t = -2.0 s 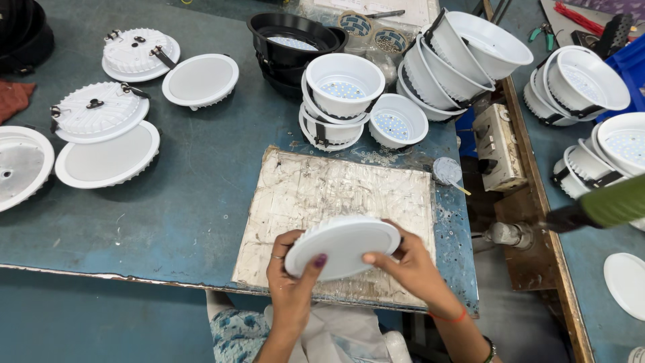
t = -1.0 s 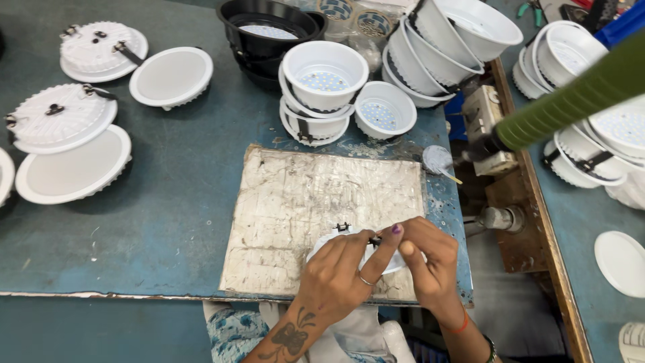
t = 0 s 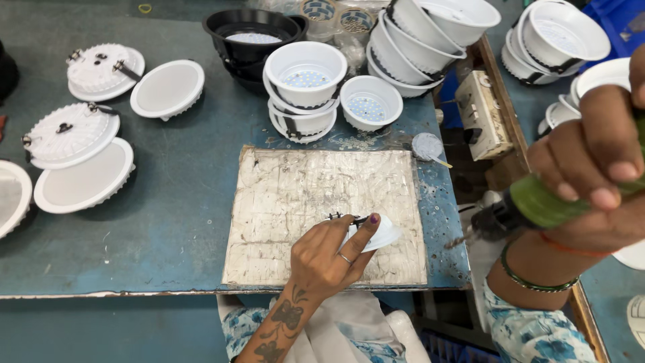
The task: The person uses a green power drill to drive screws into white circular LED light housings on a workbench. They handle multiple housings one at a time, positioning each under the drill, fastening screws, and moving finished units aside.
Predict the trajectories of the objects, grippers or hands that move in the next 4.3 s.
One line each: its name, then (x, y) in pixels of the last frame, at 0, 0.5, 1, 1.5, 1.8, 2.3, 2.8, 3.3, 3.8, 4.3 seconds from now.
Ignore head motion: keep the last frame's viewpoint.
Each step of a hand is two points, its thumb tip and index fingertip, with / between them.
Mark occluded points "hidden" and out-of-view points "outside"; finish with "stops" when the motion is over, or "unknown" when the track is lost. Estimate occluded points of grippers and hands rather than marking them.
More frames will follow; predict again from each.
white round LED light housing with black clips: (365, 233) (381, 233) (384, 223) (374, 214) (376, 216) (371, 221) (372, 209) (360, 208) (339, 211) (314, 202)
green power drill: (559, 197) (638, 182) (628, 163) (586, 181) (606, 179) (634, 86) (529, 125) stops
left hand: (374, 243)/(374, 213) (387, 239)/(386, 204) (392, 229)/(391, 193) (389, 223)/(390, 184) (392, 223)/(389, 183) (379, 220)/(367, 176) (380, 225)/(377, 183) (376, 227)/(379, 185) (356, 223)/(338, 181) (344, 214)/(342, 189)
right hand: outside/(618, 120) outside/(556, 183) outside/(514, 182) outside/(514, 187) outside/(530, 178) outside/(519, 108) (393, 212)/(392, 202) (392, 214)/(369, 209) (386, 185)/(384, 178) (362, 202)/(355, 188)

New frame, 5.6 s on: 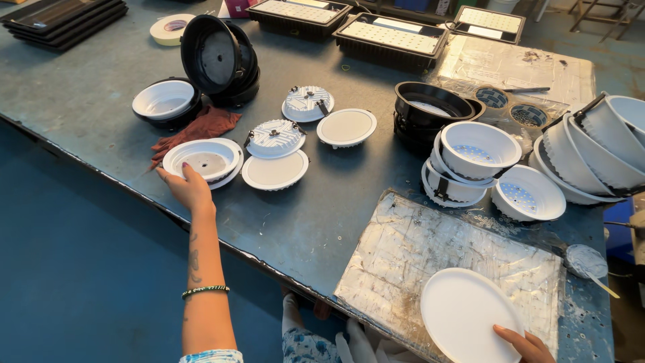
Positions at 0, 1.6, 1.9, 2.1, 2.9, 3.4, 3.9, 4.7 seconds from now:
white round LED light housing with black clips: (202, 160) (238, 147) (233, 172) stops
white round LED light housing with black clips: (275, 169) (275, 169) (275, 169) (271, 173) (451, 336) (468, 319) (503, 318) (500, 326)
white round diffuser disc: (472, 317) hidden hidden hidden hidden hidden outside outside
left hand: (182, 162)/(153, 165) (243, 185)/(229, 173) (278, 202)/(263, 175) (276, 197)/(277, 171) outside/(446, 355) (428, 259)/(444, 251) (492, 337)/(518, 281) (495, 334)/(539, 316)

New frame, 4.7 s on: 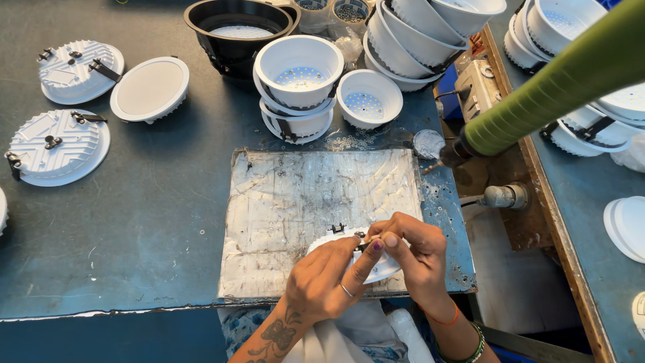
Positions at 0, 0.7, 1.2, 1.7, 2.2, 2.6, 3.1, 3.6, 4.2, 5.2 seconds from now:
green power drill: (549, 91) (584, 148) (554, 236) (528, 234) (530, 231) (527, 244) (543, 235) (557, 154) (563, 64) (563, 64)
white round LED light housing with black clips: (355, 256) (364, 254) (357, 261) (346, 256) (346, 255) (345, 254) (344, 255) (346, 252) (342, 257) (299, 246)
left hand: (358, 260)/(378, 234) (367, 262)/(371, 235) (368, 259)/(379, 237) (369, 257)/(380, 233) (369, 255)/(378, 230) (367, 253)/(381, 228) (370, 254)/(378, 224) (367, 256)/(355, 223) (370, 267)/(374, 234) (295, 248)/(227, 224)
right hand: (385, 235)/(380, 247) (592, 149)/(550, 142) outside/(609, 212) outside/(534, 212) outside/(543, 212) outside/(529, 214) outside/(540, 212) (587, 186)/(516, 150) (380, 269)/(365, 260) (357, 241)/(349, 209)

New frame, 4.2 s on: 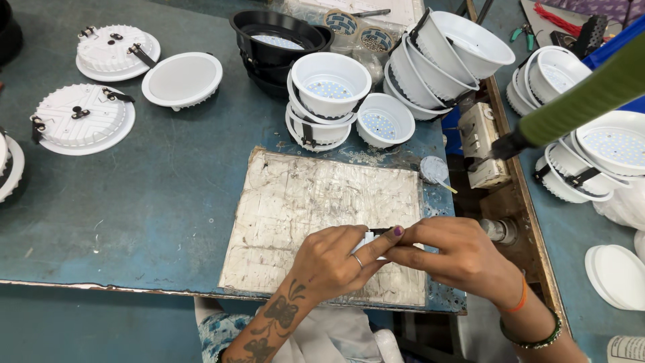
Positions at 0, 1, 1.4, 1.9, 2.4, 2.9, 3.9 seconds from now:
green power drill: (579, 101) (579, 101) (579, 101) (579, 101) (579, 101) (580, 185) (511, 236)
white round LED light housing with black clips: (371, 244) (322, 234) (347, 244) (358, 244) (348, 246) (353, 241) (341, 240)
left hand: (387, 261)/(398, 229) (315, 238)/(255, 207) (341, 255)/(303, 207) (363, 269)/(369, 215) (362, 259)/(383, 224) (369, 259)/(388, 229) (369, 251)/(379, 219)
right hand: (402, 260)/(391, 249) (371, 240)/(366, 210) (374, 260)/(373, 226) (370, 273)/(372, 233) (382, 226)/(373, 237) (607, 187)/(604, 189) (577, 258)/(537, 222)

